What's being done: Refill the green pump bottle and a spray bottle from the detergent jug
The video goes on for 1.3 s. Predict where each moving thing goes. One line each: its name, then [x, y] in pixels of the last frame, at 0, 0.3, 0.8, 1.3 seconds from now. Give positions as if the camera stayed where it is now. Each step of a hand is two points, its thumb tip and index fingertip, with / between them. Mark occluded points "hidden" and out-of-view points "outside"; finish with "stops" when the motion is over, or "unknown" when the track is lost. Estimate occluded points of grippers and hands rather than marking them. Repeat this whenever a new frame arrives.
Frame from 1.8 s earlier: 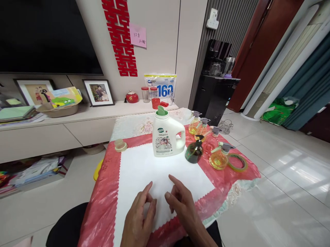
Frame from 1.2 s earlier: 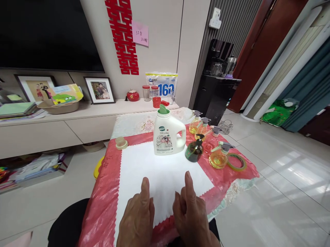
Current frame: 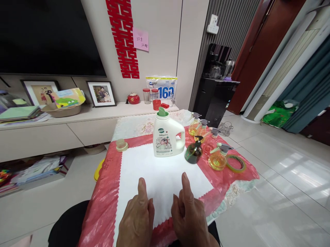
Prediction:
left hand: [146, 200]/[138, 180] [146, 200]/[136, 179] [145, 201]/[144, 177] [145, 171]/[144, 153]
right hand: [180, 197]/[186, 176] [180, 198]/[185, 177] [177, 195]/[177, 173] [191, 176]/[194, 169]

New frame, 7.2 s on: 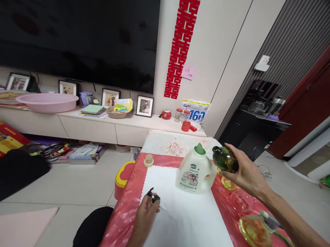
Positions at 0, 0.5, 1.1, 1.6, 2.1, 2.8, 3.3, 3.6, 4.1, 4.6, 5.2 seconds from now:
dark green round bottle: [225, 158] [217, 152] [216, 151] [216, 150] [216, 151] [216, 150] [216, 151] [215, 151] [215, 150] stops
right hand: [222, 167]/[226, 145] [219, 160]/[215, 141] [221, 158]/[214, 140] [221, 158]/[214, 140] [222, 158]/[214, 140] [221, 157]/[213, 140] [221, 156]/[212, 141] [221, 156]/[211, 140] [221, 154]/[211, 139] [223, 154]/[211, 139] [223, 151]/[210, 140]

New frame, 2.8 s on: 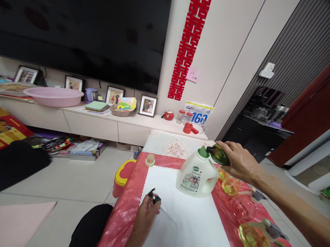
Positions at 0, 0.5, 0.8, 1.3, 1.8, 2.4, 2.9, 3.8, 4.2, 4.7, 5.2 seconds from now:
dark green round bottle: [219, 154] [219, 155] [218, 155] [219, 154] [218, 153] [218, 152] [218, 150] [216, 145] [214, 145] [214, 145] [230, 163]
right hand: [224, 161]/[216, 144] [224, 160]/[215, 144] [224, 160]/[215, 144] [224, 159]/[215, 143] [226, 159]/[214, 143] [226, 156]/[213, 144] [229, 153]/[212, 144] [224, 145]/[209, 143] [224, 146]/[208, 143] [223, 147]/[209, 145] [231, 176]/[225, 150]

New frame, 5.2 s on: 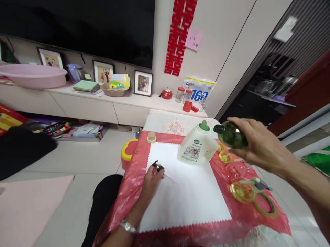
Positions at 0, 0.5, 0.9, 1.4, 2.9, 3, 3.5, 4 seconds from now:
dark green round bottle: [230, 134] [199, 189] [191, 191] [183, 196] [178, 203] stops
black pump head with tube: [158, 166] [154, 163] [157, 167] [169, 180] stops
left hand: [164, 170]/[160, 167] [161, 165]/[159, 166] [167, 172]/[163, 169] [176, 187]/[173, 178] [176, 187]/[172, 178] [175, 187]/[172, 179] [175, 186]/[174, 178] [175, 188]/[174, 177]
right hand: [230, 146]/[226, 122] [203, 200]/[199, 175] [195, 204]/[193, 178] [184, 209]/[186, 179] [176, 216]/[184, 185] stops

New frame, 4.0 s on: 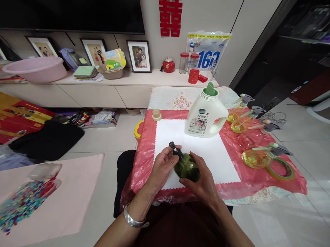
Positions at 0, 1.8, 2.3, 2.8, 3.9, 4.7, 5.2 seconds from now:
dark green round bottle: [187, 167] hidden [163, 102] stops
black pump head with tube: [175, 149] hidden [162, 88] stops
clear yellow spray bottle: [256, 158] [256, 158] [256, 158] hidden [200, 171] hidden hidden
grey trigger spray head: [278, 151] [278, 151] [278, 151] hidden [217, 158] hidden hidden
right hand: [183, 178]/[190, 153] [158, 104]/[166, 97] [172, 148]/[175, 132] unknown

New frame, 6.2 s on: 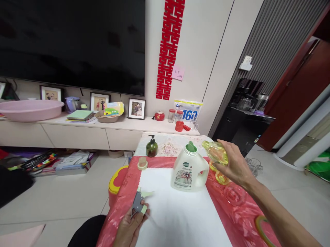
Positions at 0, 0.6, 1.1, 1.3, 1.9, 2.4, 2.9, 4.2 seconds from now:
clear yellow spray bottle: [217, 152] [206, 146] [208, 144] [207, 144] [208, 143] [206, 143] [204, 142] [202, 141]
left hand: [142, 206]/[139, 196] [144, 210]/[143, 202] stops
right hand: [216, 160]/[217, 142] [212, 152]/[205, 137] [216, 150]/[206, 133] [217, 150]/[206, 135] [221, 148]/[206, 134] [220, 145]/[203, 135] [215, 140]/[199, 134] [215, 138]/[198, 135]

